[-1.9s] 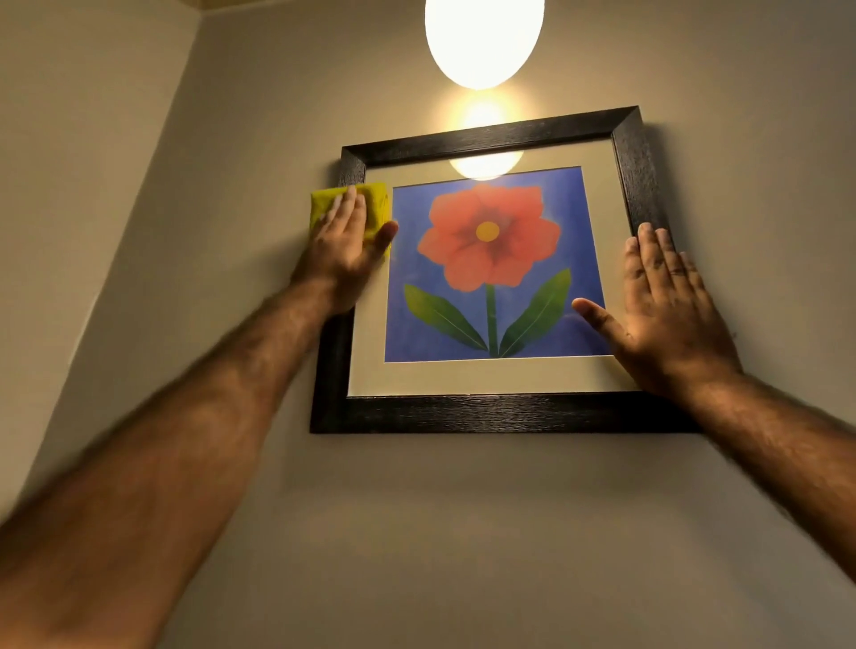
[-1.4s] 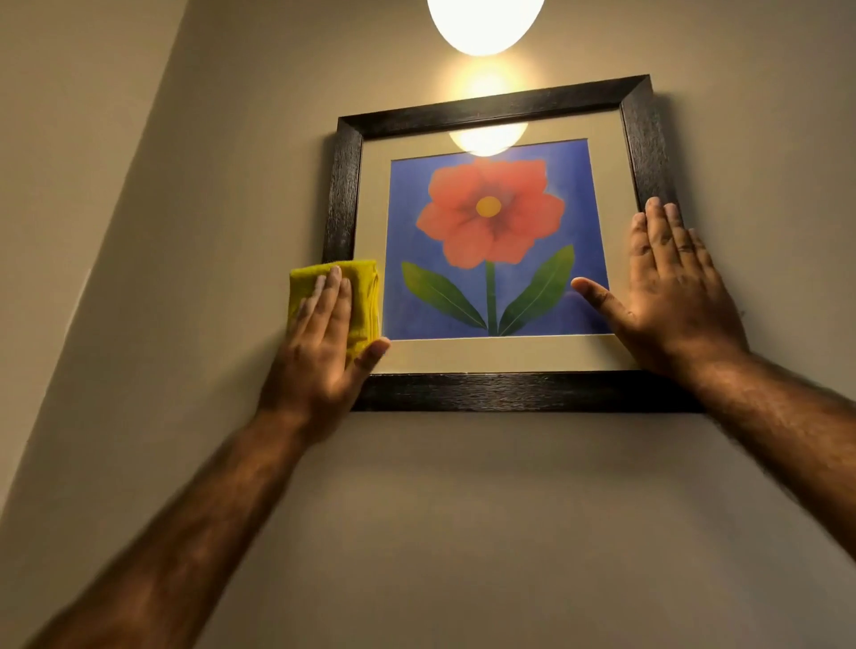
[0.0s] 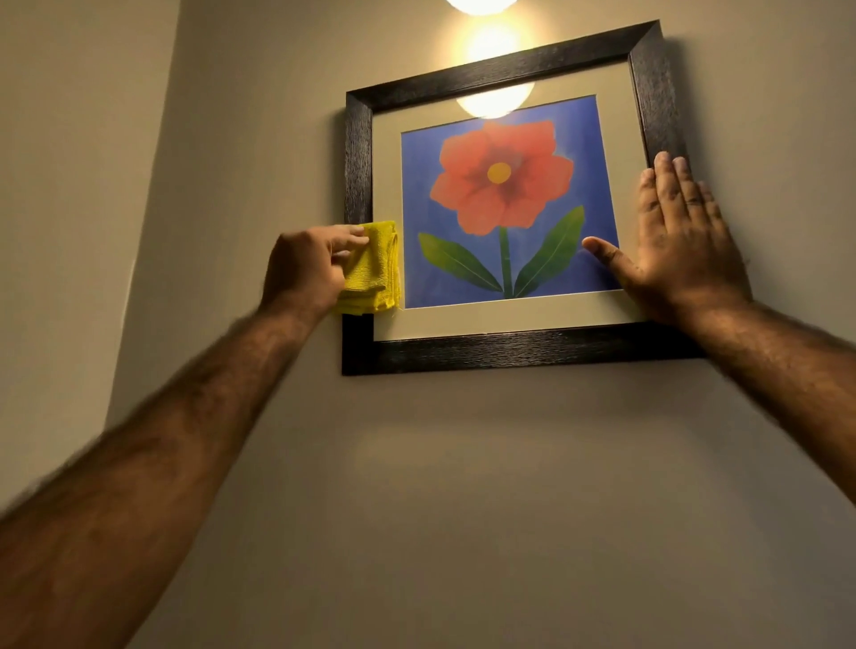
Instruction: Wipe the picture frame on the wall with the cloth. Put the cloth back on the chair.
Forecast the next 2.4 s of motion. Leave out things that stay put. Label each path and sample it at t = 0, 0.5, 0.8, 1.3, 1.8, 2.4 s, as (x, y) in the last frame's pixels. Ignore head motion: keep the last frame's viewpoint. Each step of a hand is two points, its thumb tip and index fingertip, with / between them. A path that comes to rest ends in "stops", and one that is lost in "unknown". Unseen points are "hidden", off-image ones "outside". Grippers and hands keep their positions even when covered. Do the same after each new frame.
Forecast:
folded yellow cloth: (366, 268) (359, 268) (348, 274) (236, 319) outside outside
left hand: (340, 257)/(360, 237) (351, 250)/(334, 240) (332, 260)/(317, 248) (209, 311)/(197, 303) outside unknown
right hand: (592, 240)/(660, 168) (593, 241)/(659, 171) (516, 254)/(552, 175) (266, 345)/(293, 338) (54, 575)/(75, 560) outside

